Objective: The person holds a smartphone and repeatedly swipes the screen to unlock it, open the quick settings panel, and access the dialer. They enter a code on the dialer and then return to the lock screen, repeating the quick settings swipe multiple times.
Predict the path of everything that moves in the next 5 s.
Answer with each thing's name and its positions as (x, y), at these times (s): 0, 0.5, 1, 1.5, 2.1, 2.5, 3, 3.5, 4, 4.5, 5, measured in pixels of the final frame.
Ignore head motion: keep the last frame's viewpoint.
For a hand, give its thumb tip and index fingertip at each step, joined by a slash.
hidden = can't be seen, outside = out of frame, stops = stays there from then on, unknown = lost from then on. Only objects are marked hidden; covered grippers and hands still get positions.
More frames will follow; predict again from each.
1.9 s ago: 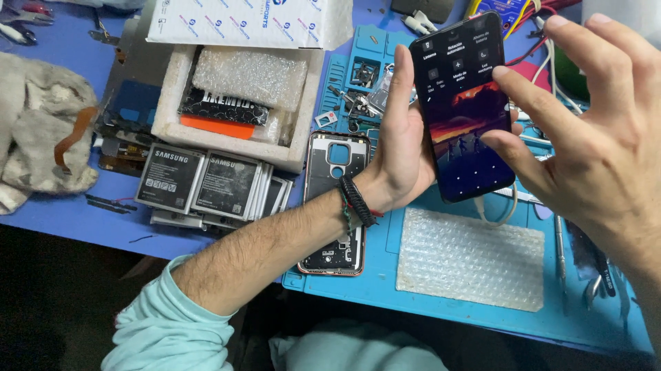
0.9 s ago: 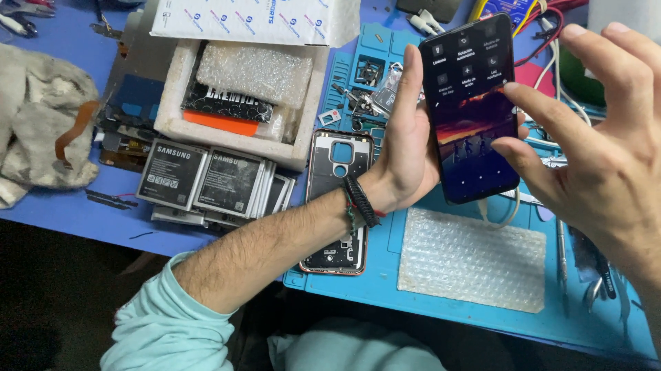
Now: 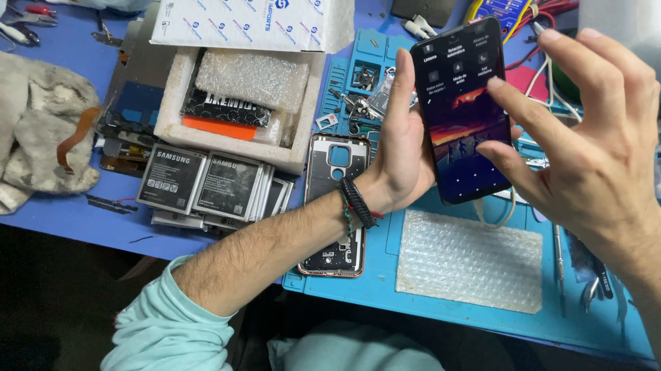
left hand: (399, 55)/(502, 81) (402, 54)/(504, 88) (405, 54)/(516, 84) (402, 54)/(506, 77) (400, 57)/(502, 80) (400, 55)/(508, 80) (403, 55)/(503, 73) (403, 56)/(495, 62) (400, 56)/(488, 58) stops
right hand: (477, 146)/(494, 82) (486, 148)/(503, 96) (490, 142)/(512, 85) (481, 151)/(491, 97) (464, 153)/(475, 94) (459, 163)/(466, 99) (456, 178)/(455, 117) (445, 180)/(445, 116) (441, 185)/(443, 126) (444, 186)/(451, 129) (445, 188)/(450, 126)

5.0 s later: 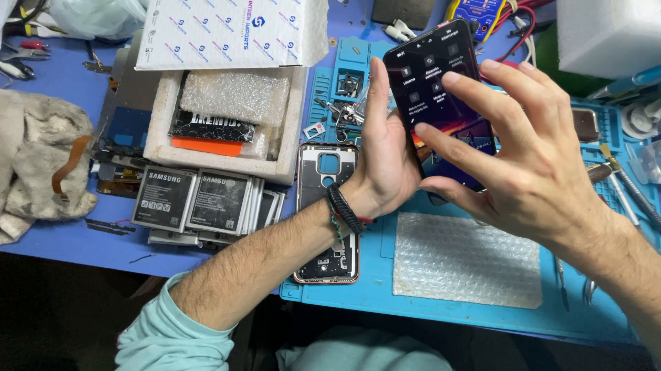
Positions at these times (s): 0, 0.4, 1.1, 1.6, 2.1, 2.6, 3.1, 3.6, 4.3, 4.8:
left hand: (372, 63)/(458, 62) (371, 63)/(474, 78) (372, 62)/(477, 79) (371, 61)/(477, 72) (372, 63)/(481, 86) (373, 63)/(474, 82) stops
right hand: (423, 190)/(423, 128) (428, 192)/(428, 131) (439, 182)/(444, 123) (443, 169)/(450, 109) (457, 170)/(465, 115) (463, 160)/(470, 98) (463, 159)/(476, 109) (464, 152)/(478, 95) (469, 163)/(475, 107) (472, 164)/(483, 114)

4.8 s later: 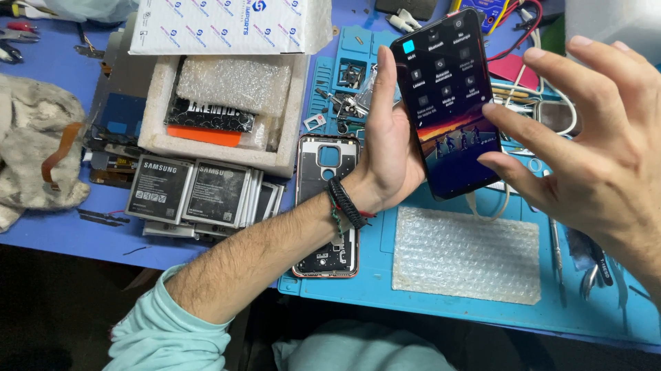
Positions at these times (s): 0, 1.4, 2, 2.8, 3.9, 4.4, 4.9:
left hand: (379, 52)/(483, 78) (381, 52)/(487, 80) (380, 52)/(490, 87) (379, 50)/(492, 78) (381, 52)/(471, 55) (380, 52)/(481, 71) (380, 51)/(479, 67)
right hand: (479, 159)/(492, 107) (482, 164)/(490, 114) (470, 176)/(478, 123) (453, 178)/(461, 117) (427, 190)/(427, 137) (432, 200)/(431, 151) (429, 199)/(428, 147)

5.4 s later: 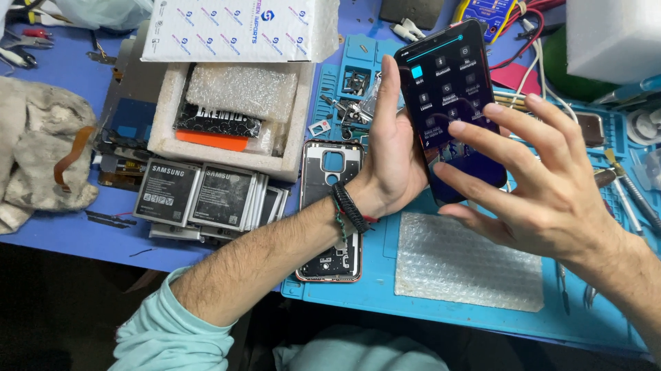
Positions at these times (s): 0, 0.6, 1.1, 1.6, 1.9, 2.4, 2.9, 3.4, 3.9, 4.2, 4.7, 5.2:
left hand: (383, 60)/(486, 83) (383, 59)/(482, 80) (384, 58)/(492, 84) (384, 58)/(482, 79) (383, 59)/(483, 80) (386, 60)/(493, 95) (384, 60)/(494, 91) (385, 60)/(493, 95) (384, 63)/(493, 88) stops
right hand: (438, 213)/(439, 168) (439, 212)/(434, 167) (450, 204)/(450, 159) (457, 205)/(457, 157) (459, 204)/(461, 153) (473, 201)/(481, 151) (480, 194)/(487, 141) (491, 197)/(496, 150) (490, 189)/(496, 142) (488, 190)/(496, 141) (498, 202)/(497, 164) (492, 202)/(495, 153)

